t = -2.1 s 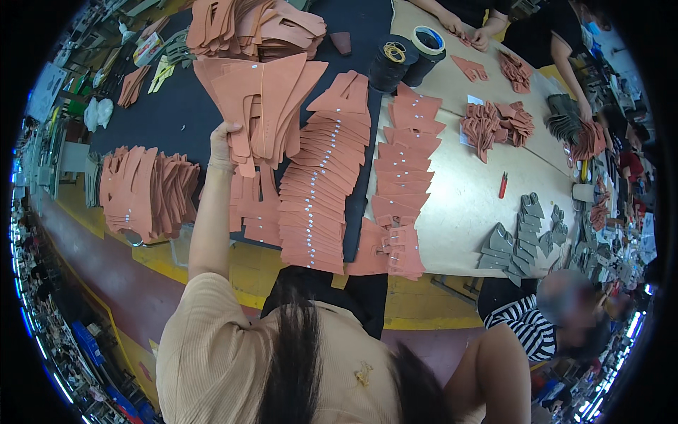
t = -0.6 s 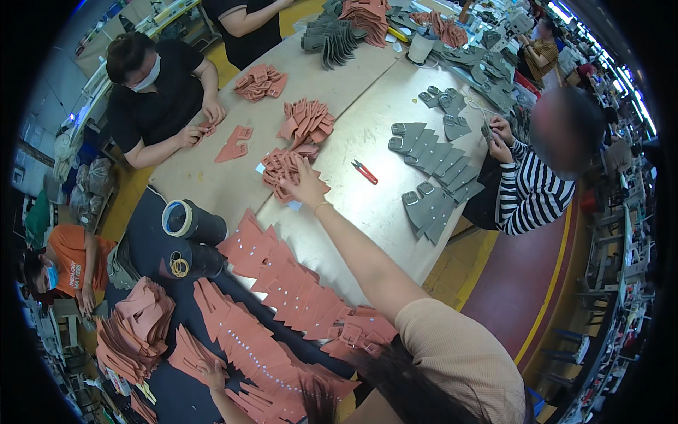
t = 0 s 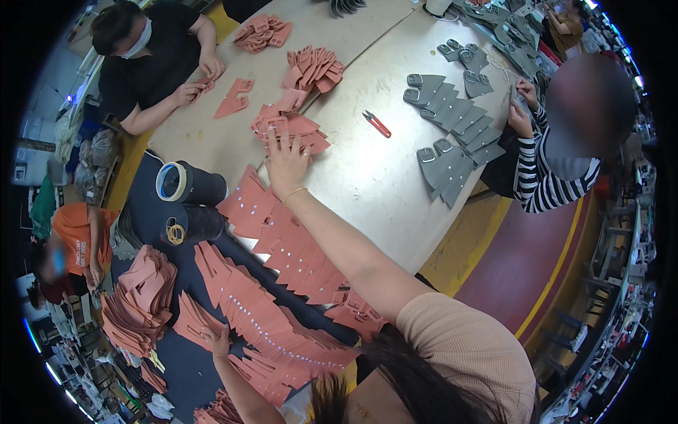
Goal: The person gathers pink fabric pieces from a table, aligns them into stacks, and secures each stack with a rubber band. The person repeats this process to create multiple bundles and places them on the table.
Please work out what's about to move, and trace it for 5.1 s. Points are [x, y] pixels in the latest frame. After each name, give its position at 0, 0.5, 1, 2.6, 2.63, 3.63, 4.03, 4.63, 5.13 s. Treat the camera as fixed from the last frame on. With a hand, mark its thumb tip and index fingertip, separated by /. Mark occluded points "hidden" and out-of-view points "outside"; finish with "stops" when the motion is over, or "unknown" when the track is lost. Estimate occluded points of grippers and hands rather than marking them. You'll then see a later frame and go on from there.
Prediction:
banded bundle of pink fabric pieces: [198, 323] [199, 322] [202, 320] [201, 321] [201, 321] [202, 314] [203, 310] [189, 356] [183, 363]
banded bundle of pink fabric pieces: hidden hidden hidden [120, 341] [122, 346] [178, 395] stops
left hand: [227, 324]/[203, 324] [228, 326]/[202, 325] [237, 322]/[211, 321] [117, 330]/[110, 343] [120, 333]/[112, 348] [198, 318]/[198, 327] [197, 313]/[198, 311] [192, 364]/[191, 361] [176, 355]/[172, 371]
right hand: [267, 159]/[272, 127] [266, 165]/[263, 134] [287, 147]/[295, 120] [268, 331]/[257, 326] stops

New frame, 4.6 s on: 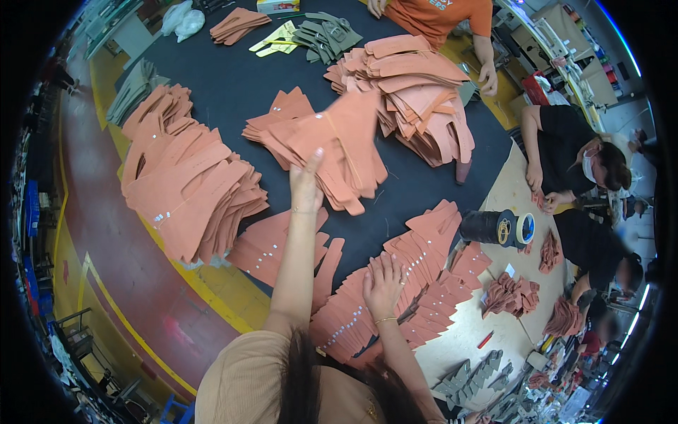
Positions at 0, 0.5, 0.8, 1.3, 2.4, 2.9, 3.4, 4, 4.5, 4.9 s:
banded bundle of pink fabric pieces: [331, 146] [322, 133] [312, 129] stops
banded bundle of pink fabric pieces: [411, 61] [411, 61] [411, 61] [401, 65] [388, 83] [412, 107] [344, 152] [349, 154] [356, 167] [356, 167]
banded bundle of pink fabric pieces: hidden hidden hidden hidden hidden hidden [400, 82] [400, 82] [401, 78] [425, 42]
left hand: [323, 153]/[313, 139] [343, 131]/[311, 107] [419, 82]/[416, 58] [401, 50]/[373, 32] [384, 82]/[355, 72] [398, 129]/[370, 92] [337, 161]/[306, 158] [359, 162]/[332, 131] [379, 109]/[408, 86] [405, 47]/[404, 29]

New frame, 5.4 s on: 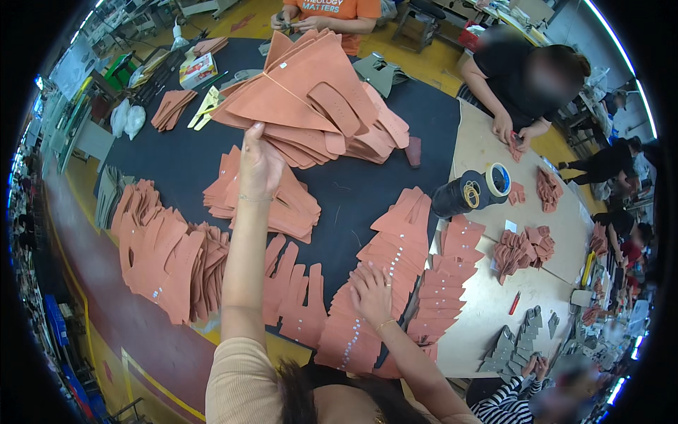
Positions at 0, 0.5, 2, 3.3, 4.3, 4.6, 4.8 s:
banded bundle of pink fabric pieces: [295, 98] [306, 193] [309, 205] stops
banded bundle of pink fabric pieces: [383, 127] [383, 127] [383, 127] [383, 127] [397, 116] [424, 135] [434, 155]
left hand: [257, 120]/[266, 102] [282, 211]/[284, 198] [254, 190]/[252, 196] [249, 159]/[247, 156] [371, 82]/[388, 104] [383, 90]/[389, 98] [390, 151]/[381, 137]
right hand: [354, 287]/[354, 274] [355, 286]/[355, 273] [354, 287]/[354, 274] [352, 287]/[351, 275] [380, 141]/[418, 118] [443, 140]/[446, 131] [449, 172]/[460, 153]

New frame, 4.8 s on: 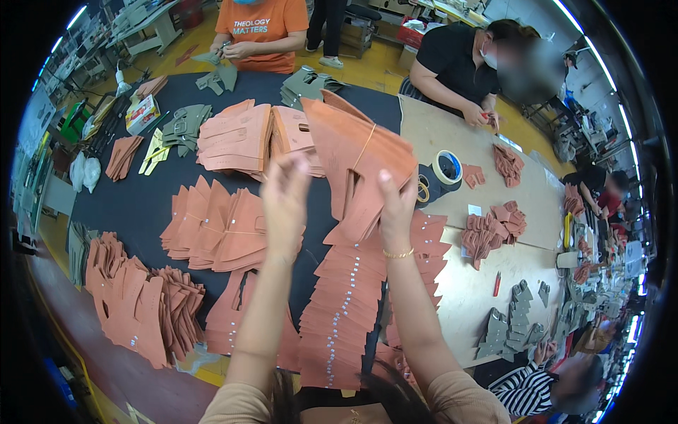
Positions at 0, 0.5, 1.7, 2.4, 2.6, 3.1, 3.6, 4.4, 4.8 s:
banded bundle of pink fabric pieces: [358, 159] [370, 218] [401, 278] [303, 208] stops
banded bundle of pink fabric pieces: [293, 132] [293, 132] [293, 132] [293, 132] [293, 132] [297, 132] [345, 140] [344, 301] [357, 319]
left hand: [313, 164]/[305, 152] [392, 283]/[346, 222] [398, 342]/[381, 289] [264, 219]/[246, 192] [265, 222]/[246, 195] [267, 224]/[248, 197] [278, 224]/[249, 194] [317, 293]/[312, 271] [327, 316]/[326, 294]
right hand: [382, 172]/[393, 150] [413, 248]/[399, 219] [420, 287]/[418, 264] [316, 199]/[330, 174] [300, 164]/[297, 137] [304, 145]/[292, 128] [362, 153]/[384, 117] [395, 297]/[387, 266] [405, 323]/[397, 289]

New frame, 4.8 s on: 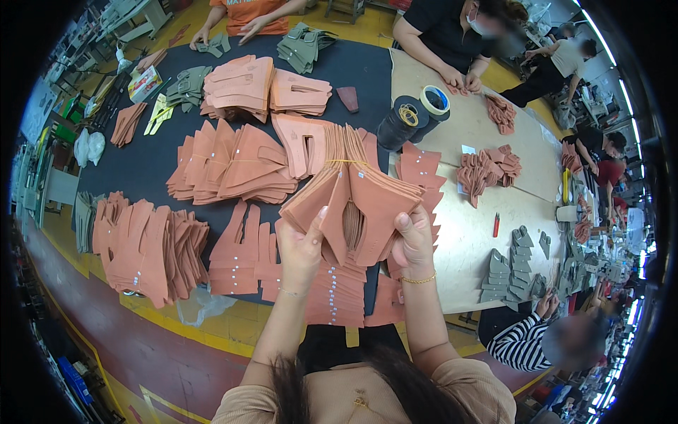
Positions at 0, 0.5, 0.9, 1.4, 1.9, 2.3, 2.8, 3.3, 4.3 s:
banded bundle of pink fabric pieces: [350, 194] [336, 185] [299, 144] [292, 140] [292, 140] [292, 140] [292, 140] [292, 140] hidden
banded bundle of pink fabric pieces: [300, 92] [300, 92] [300, 92] [300, 92] [300, 92] [300, 88] [328, 70] [319, 126] [305, 145]
left hand: [323, 210]/[323, 195] [337, 227]/[346, 194] [282, 153]/[262, 135] [270, 158]/[251, 134] [272, 160]/[253, 137] [273, 161]/[254, 136] [271, 155]/[249, 133] [333, 146]/[304, 110] [253, 152]/[238, 139]
right hand: [400, 215]/[390, 189] [351, 209]/[363, 181] [322, 143]/[330, 141] [295, 119]/[299, 117] [296, 111]/[292, 88] [299, 99]/[300, 83] [344, 94]/[353, 72] [358, 181]/[353, 148] [341, 129]/[337, 124]

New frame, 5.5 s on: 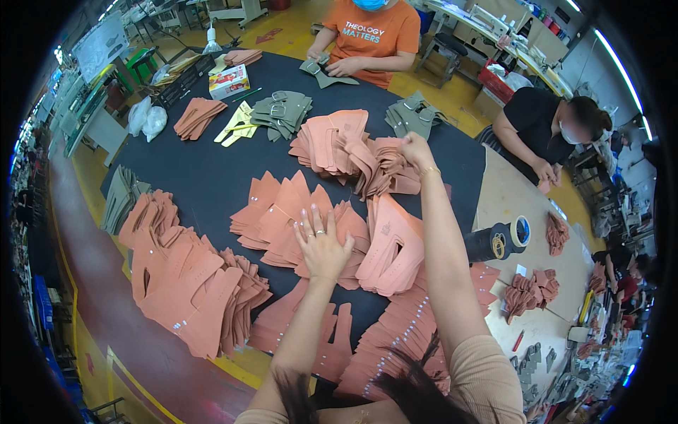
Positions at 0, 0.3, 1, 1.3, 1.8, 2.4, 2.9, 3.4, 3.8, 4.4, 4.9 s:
banded bundle of pink fabric pieces: [387, 166] [405, 159] [469, 308] [457, 354] [394, 373] [403, 248] [406, 240] stops
banded bundle of pink fabric pieces: [401, 176] [401, 176] [401, 176] [401, 176] [401, 176] [401, 176] [390, 168] [388, 158] [455, 153] [453, 275] [473, 308]
left hand: [347, 234]/[329, 211] [345, 232]/[327, 209] [361, 338]/[404, 290] [415, 415]/[412, 354] [368, 376]/[369, 339] [409, 245]/[392, 201] [407, 255]/[398, 219] [411, 257]/[402, 222] [396, 248]/[388, 213] [455, 330]/[425, 265] [452, 342]/[442, 293]
right hand: [400, 146]/[403, 144] [434, 162]/[446, 166] [502, 311]/[508, 306] [489, 348]/[497, 331] [431, 378]/[429, 329] [409, 254]/[428, 247] [395, 189]/[384, 169] [396, 173]/[390, 159] [463, 162]/[467, 151] [450, 315]/[437, 302] [493, 323]/[475, 307]

